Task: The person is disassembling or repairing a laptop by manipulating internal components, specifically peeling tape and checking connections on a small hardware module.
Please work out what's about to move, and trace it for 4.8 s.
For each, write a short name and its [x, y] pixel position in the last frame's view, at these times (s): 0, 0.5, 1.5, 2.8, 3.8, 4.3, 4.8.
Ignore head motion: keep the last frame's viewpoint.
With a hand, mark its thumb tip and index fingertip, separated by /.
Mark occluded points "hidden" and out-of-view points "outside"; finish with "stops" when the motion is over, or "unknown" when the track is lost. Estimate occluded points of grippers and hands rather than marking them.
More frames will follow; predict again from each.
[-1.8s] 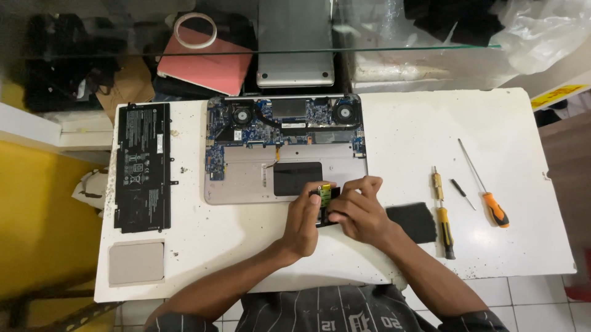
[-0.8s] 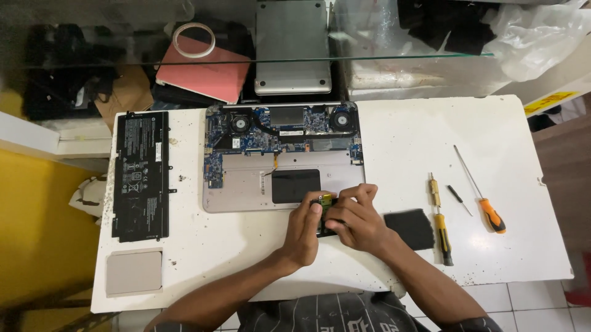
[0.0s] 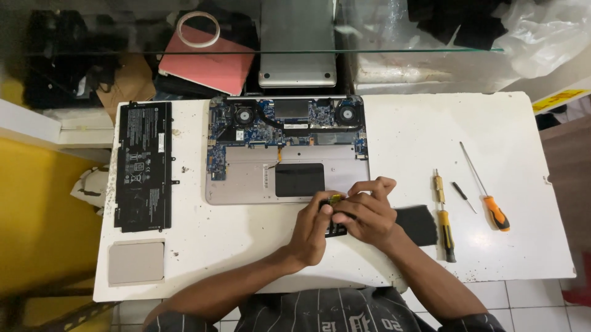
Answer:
small black module with green-yellow label and ribbon cable: [331, 215] [330, 213] [327, 211] [324, 205] [324, 204] [328, 206] [327, 208]
left hand: [323, 204]/[344, 196] [319, 207]/[341, 197] [316, 201]/[340, 192] [309, 197]/[332, 186] [301, 191]/[330, 180] [309, 191]/[339, 190] [318, 195]/[341, 208]
right hand: [331, 218]/[333, 208] [340, 209]/[344, 203] [333, 224]/[330, 216] [336, 209]/[332, 197] [337, 214]/[332, 204] [328, 224]/[325, 216] [323, 225]/[319, 221]

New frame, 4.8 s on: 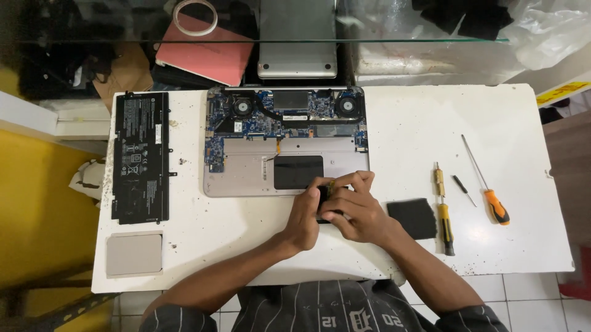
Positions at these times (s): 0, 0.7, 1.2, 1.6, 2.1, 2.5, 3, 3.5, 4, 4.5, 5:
left hand: [317, 187]/[340, 200] [307, 186]/[341, 195] [311, 185]/[340, 190] [310, 187]/[342, 186] [310, 184]/[340, 184] [309, 185]/[342, 184] [310, 185]/[339, 186] [312, 185]/[343, 186] [310, 189]/[340, 186] [313, 185]/[339, 181] [312, 188]/[340, 189]
right hand: [321, 216]/[318, 212] [327, 208]/[321, 198] [330, 214]/[328, 208] [331, 205]/[328, 196] [323, 220]/[321, 210] [331, 205]/[328, 195] [323, 216]/[323, 209] [327, 211]/[325, 206] [327, 214]/[328, 205] [326, 212]/[325, 207] [323, 219]/[323, 209]

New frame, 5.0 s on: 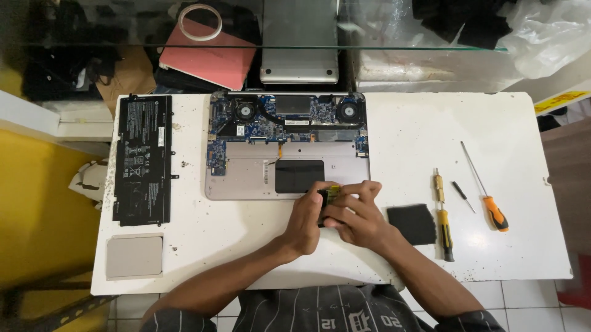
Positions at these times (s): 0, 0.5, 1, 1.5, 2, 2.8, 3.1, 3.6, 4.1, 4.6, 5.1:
left hand: [314, 192]/[341, 194] [312, 190]/[341, 192] [308, 189]/[340, 188] [299, 191]/[336, 181] [295, 190]/[334, 178] [298, 197]/[337, 186] [302, 200]/[339, 185] [290, 190]/[334, 179] [293, 189]/[335, 180] [292, 187]/[332, 177] [298, 188]/[337, 182]
right hand: [324, 223]/[324, 214] [325, 217]/[320, 207] [320, 226]/[318, 216] [323, 226]/[317, 211] [321, 233]/[315, 214] [321, 246]/[314, 226] [324, 248]/[315, 229] [324, 246]/[317, 228] [333, 235]/[329, 223] [340, 220]/[338, 216] [333, 216]/[333, 214]

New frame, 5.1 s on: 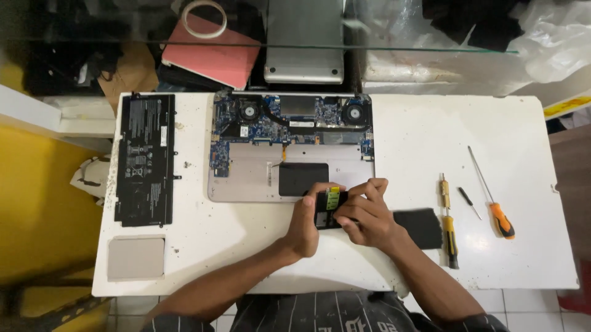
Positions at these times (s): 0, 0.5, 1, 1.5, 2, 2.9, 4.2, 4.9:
small black module with green-yellow label and ribbon cable: [330, 208] [330, 207] [329, 205] [328, 206] [329, 208] [332, 202] [331, 194] [333, 200]
left hand: [304, 194]/[343, 187] [307, 196]/[344, 189] [306, 198]/[344, 186] [303, 195]/[340, 185] [307, 200]/[341, 192] [303, 194]/[343, 173] [326, 189]/[338, 164] [320, 189]/[343, 171]
right hand: [338, 223]/[338, 220] [324, 237]/[324, 233] [326, 241]/[323, 231] [323, 235]/[325, 225] [322, 245]/[323, 231] [329, 237]/[322, 223] [332, 225]/[330, 215] [331, 226]/[325, 213]

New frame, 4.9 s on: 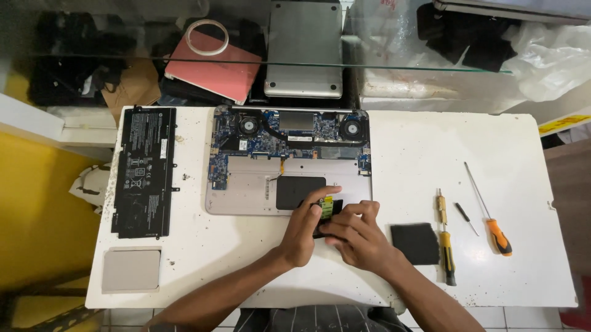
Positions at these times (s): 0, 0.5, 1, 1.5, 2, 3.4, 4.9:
small black module with green-yellow label and ribbon cable: [327, 217] [327, 223] [321, 217] [322, 221] [321, 220] [325, 228] [289, 208]
left hand: [314, 207]/[337, 188] [309, 211]/[343, 208] [295, 203]/[337, 198] [295, 204]/[338, 199] [296, 209]/[335, 202] [337, 221]/[344, 214] [301, 203]/[310, 193]
right hand: [324, 243]/[319, 230] [330, 239]/[328, 230] [317, 247]/[314, 242] [325, 240]/[318, 230] [331, 248]/[327, 242] [359, 219]/[358, 204] outside

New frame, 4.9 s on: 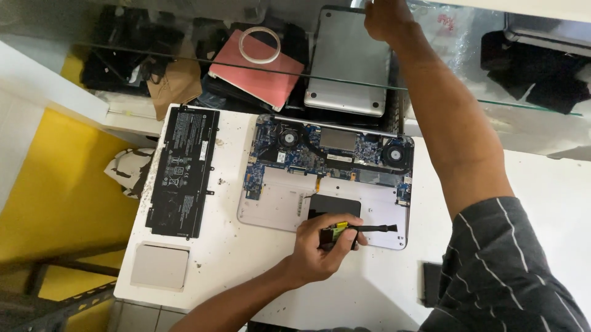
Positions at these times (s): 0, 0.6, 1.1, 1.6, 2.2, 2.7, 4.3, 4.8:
small black module with green-yellow label and ribbon cable: [338, 237] [337, 235] [336, 232] [338, 235] [338, 236] [334, 233] [334, 212] [335, 214]
left hand: [353, 234]/[360, 223] [352, 231]/[359, 220] [351, 229]/[358, 218] [352, 232]/[359, 221] [352, 234]/[360, 223] [345, 228]/[355, 218] [345, 203]/[353, 198] [347, 206]/[354, 200]
right hand: [371, 10]/[365, 3] [364, 4]/outside [364, 4]/outside [365, 1]/outside [364, 3]/outside [378, 90]/[364, 102] unknown

